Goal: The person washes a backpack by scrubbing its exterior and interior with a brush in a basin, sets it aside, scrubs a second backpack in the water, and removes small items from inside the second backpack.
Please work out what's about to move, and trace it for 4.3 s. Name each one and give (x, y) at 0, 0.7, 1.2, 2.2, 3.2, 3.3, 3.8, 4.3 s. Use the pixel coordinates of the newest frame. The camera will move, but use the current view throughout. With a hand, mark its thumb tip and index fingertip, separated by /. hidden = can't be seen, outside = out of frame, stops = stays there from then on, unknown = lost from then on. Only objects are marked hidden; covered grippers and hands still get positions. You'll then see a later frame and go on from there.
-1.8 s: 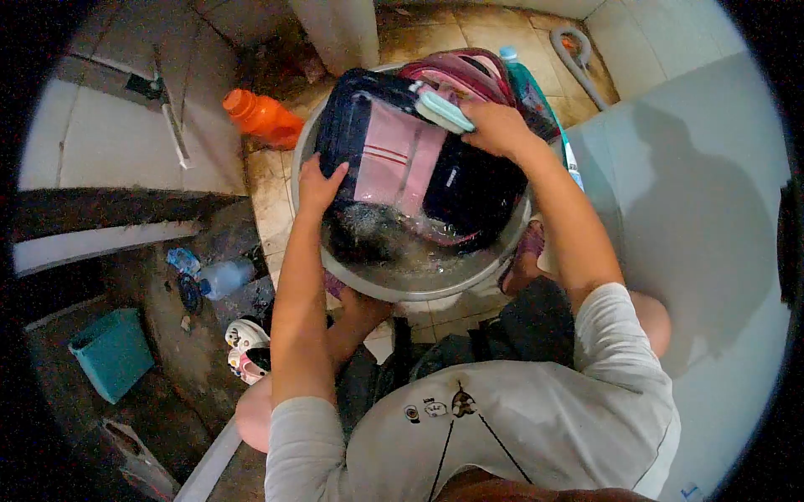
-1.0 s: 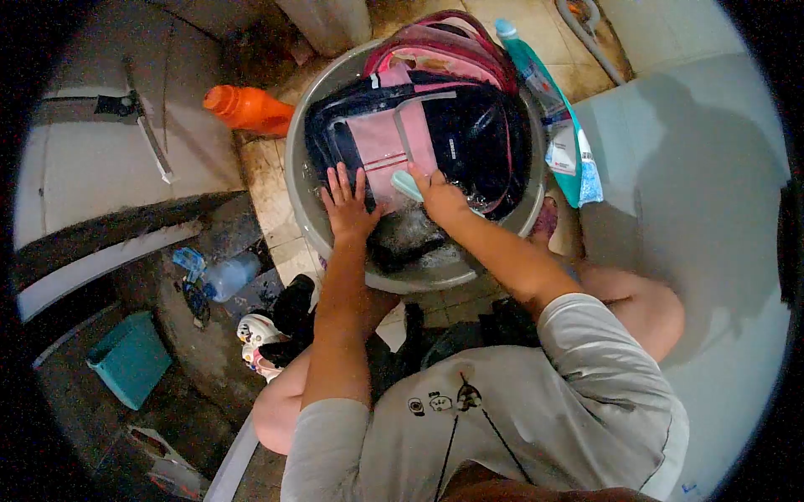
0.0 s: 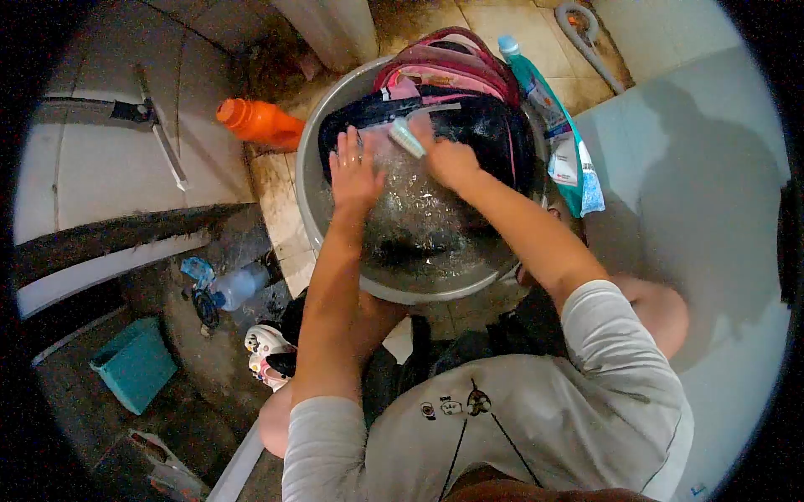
navy and pink backpack: (425, 163) (432, 160) (443, 181) (449, 216) (388, 207) (363, 222) (391, 286) (393, 183)
mint green scrub brush: (410, 139) (418, 135) (517, 144) (495, 128) (518, 74) (517, 48) (701, 83) (534, 64)
left hand: (381, 168)/(369, 136) (393, 174)/(384, 159) (436, 234)/(422, 223) (372, 173)/(358, 171) (189, 172)/(215, 177) (150, 201)/(191, 194) (81, 337)/(119, 296) (189, 192)/(209, 192)
right hand: (435, 158)/(419, 129) (423, 161)/(422, 148) (515, 162)/(531, 147) (481, 171)/(498, 161) (496, 130)/(505, 115) (495, 124)/(504, 101) (658, 126)/(652, 83) (529, 102)/(546, 82)

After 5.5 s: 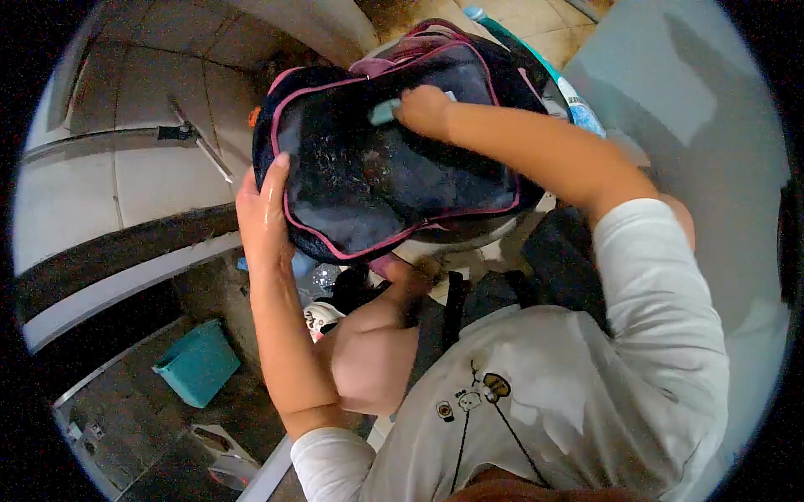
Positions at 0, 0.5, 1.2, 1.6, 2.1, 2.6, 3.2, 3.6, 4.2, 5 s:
navy and pink backpack: (396, 157) (378, 150) (388, 154) (387, 154) (393, 159) (395, 159) (387, 152) (389, 139) (387, 141) (383, 150)
mint green scrub brush: (388, 112) (383, 144) (398, 175) (403, 180) (395, 118) (394, 170) (375, 155) (381, 160) (383, 175) (387, 112)
left hand: (281, 149)/(288, 149) (264, 161)/(274, 160) (286, 153)/(291, 151) (287, 157)/(291, 155) (295, 161)/(300, 160) (302, 153)/(307, 152) (290, 148)/(298, 146) (287, 143)/(298, 144) (290, 146)/(298, 142) (287, 155)/(296, 154)
right hand: (413, 120)/(414, 117) (400, 151)/(401, 151) (413, 164)/(412, 163) (420, 165)/(418, 165) (401, 130)/(407, 131) (408, 154)/(409, 152) (391, 151)/(394, 147) (387, 138)/(388, 133) (401, 164)/(400, 159) (401, 123)/(401, 119)

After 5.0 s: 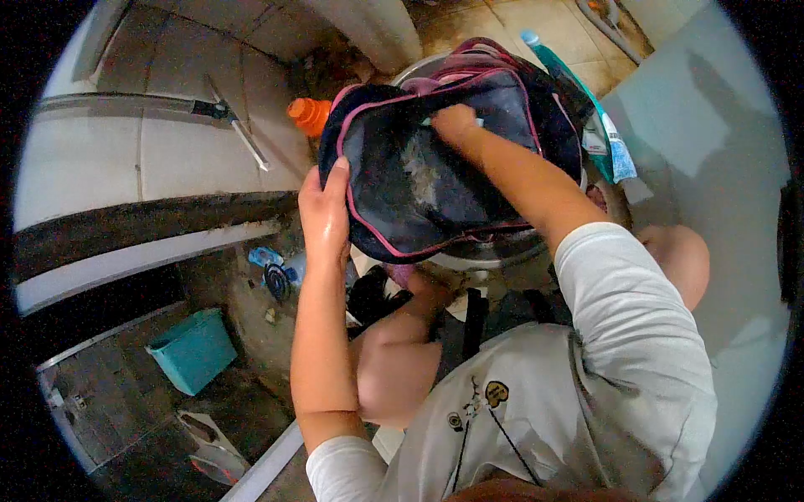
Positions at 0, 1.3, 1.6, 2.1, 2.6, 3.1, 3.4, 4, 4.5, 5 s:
navy and pink backpack: (442, 163) (476, 176) (485, 176) (486, 169) (498, 164) (495, 160) (497, 169) stops
mint green scrub brush: (433, 122) (507, 142) (504, 161) (490, 160) (431, 190) (438, 169) (472, 133) (500, 122) (476, 207) (473, 207)
left hand: (344, 152)/(350, 152) (379, 142)/(385, 144) (396, 142)/(400, 144) (403, 141)/(405, 143) (417, 147)/(415, 150) (411, 147)/(410, 147) (416, 150)/(416, 151) (409, 152)/(410, 156) stops
right hand: (447, 135)/(446, 131) (536, 148)/(530, 143) (536, 158)/(535, 158) (514, 168)/(515, 167) (447, 181)/(446, 180) (454, 177)/(455, 177) (494, 161)/(494, 160) (530, 147)/(531, 146) (503, 189)/(504, 187) (501, 199)/(501, 195)

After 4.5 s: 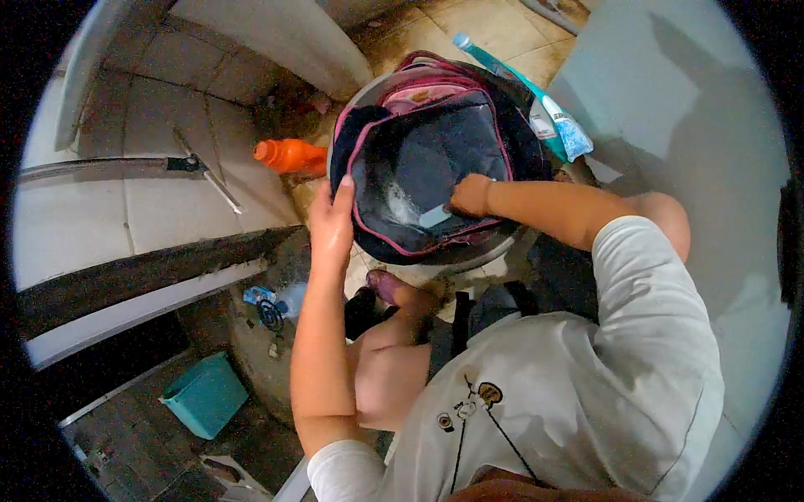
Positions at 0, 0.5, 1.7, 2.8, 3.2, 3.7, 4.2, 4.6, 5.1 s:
navy and pink backpack: (430, 173) (432, 177) (447, 181) (434, 185) (437, 182) (428, 173) (344, 178) (333, 200) (333, 215)
mint green scrub brush: (437, 215) (434, 215) (496, 149) (460, 182) (468, 213) (488, 170) (288, 67) (209, 121) (245, 140)
left hand: (349, 174)/(354, 175) (348, 172)/(354, 175) (368, 172)/(362, 170) (357, 172)/(354, 172) (357, 167)/(352, 168) (327, 167)/(331, 175) (272, 202)/(284, 193) (411, 243)/(423, 235) (310, 195)/(245, 179)
right hand: (459, 191)/(462, 190) (459, 201)/(459, 198) (527, 173)/(528, 166) (491, 182)/(490, 176) (500, 202)/(504, 201) (505, 195)/(512, 160) (353, 77)/(315, 52) (265, 104)/(221, 94) (300, 134)/(275, 116)

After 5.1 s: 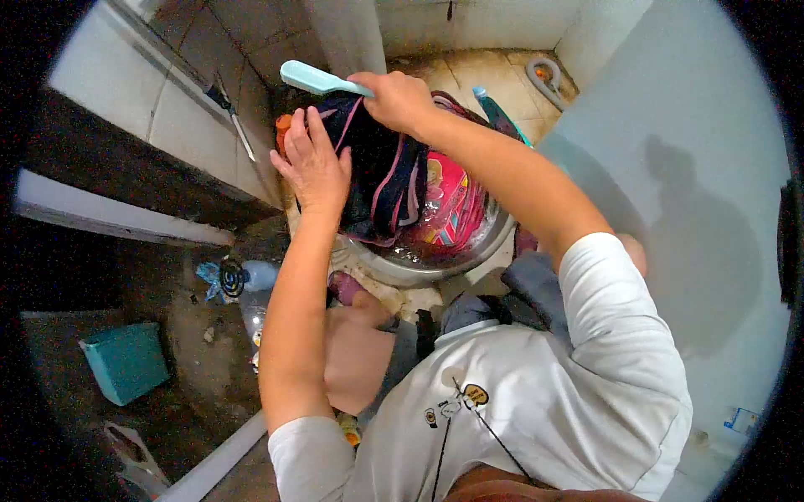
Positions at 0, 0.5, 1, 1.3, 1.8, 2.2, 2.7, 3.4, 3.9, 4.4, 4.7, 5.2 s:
navy and pink backpack: (367, 169) (407, 168) (461, 180) (464, 167) (441, 155) (432, 158) (436, 155) (450, 168) (447, 171) (449, 171) (449, 169) (444, 158)
mint green scrub brush: (324, 82) (440, 142) (460, 193) (427, 170) (408, 170) (389, 198) (405, 174) (454, 194) (472, 194) (457, 217) (444, 228) hidden
left hand: (351, 149)/(317, 106) (314, 137)/(303, 134) (420, 137)/(401, 110) (433, 134)/(409, 110) (385, 105)/(375, 99) (368, 103)/(359, 100) (376, 106)/(368, 101) (396, 111)/(392, 108) (387, 113)/(383, 111) stops
right hand: (370, 97)/(356, 76) (475, 153)/(472, 144) (481, 196)/(479, 191) (440, 183)/(440, 181) (409, 183)/(409, 183) (406, 193)/(403, 192) (425, 181)/(423, 179) (478, 204)/(470, 196) (486, 208)/(490, 211) (491, 217)/(481, 207) (471, 226)/(466, 222) (407, 191)/(408, 193)

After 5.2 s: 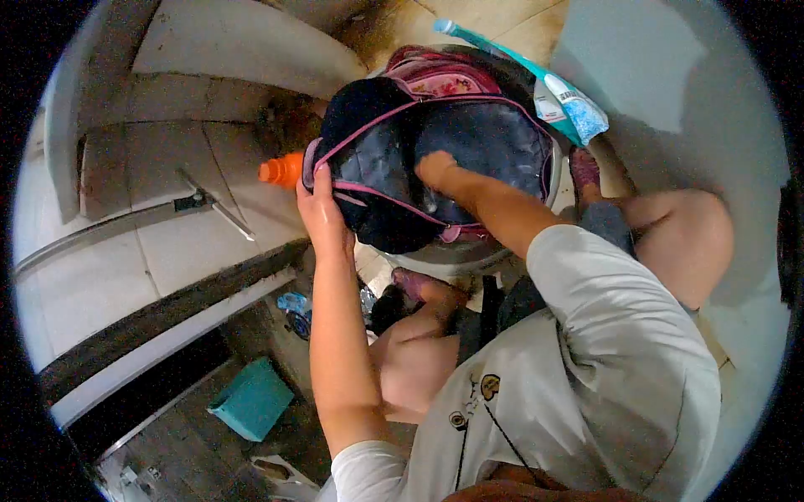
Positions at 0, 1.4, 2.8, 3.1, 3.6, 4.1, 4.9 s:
navy and pink backpack: (425, 163) (438, 187) (421, 169) (417, 174) (406, 188) (414, 231) (365, 284)
mint green scrub brush: hidden (536, 116) hidden hidden (472, 198) (416, 157) (228, 151)
left hand: (324, 159)/(319, 150) (323, 176)/(311, 171) (355, 181)/(339, 177) (361, 184)/(344, 179) (360, 190)/(344, 182) (345, 200)/(327, 193) (353, 233)/(365, 234)
right hand: (424, 174)/(427, 173) (561, 147)/(562, 139) (433, 170)/(435, 165) (436, 163)/(437, 159) (465, 192)/(470, 180) (453, 196)/(475, 191) (290, 201)/(305, 189)

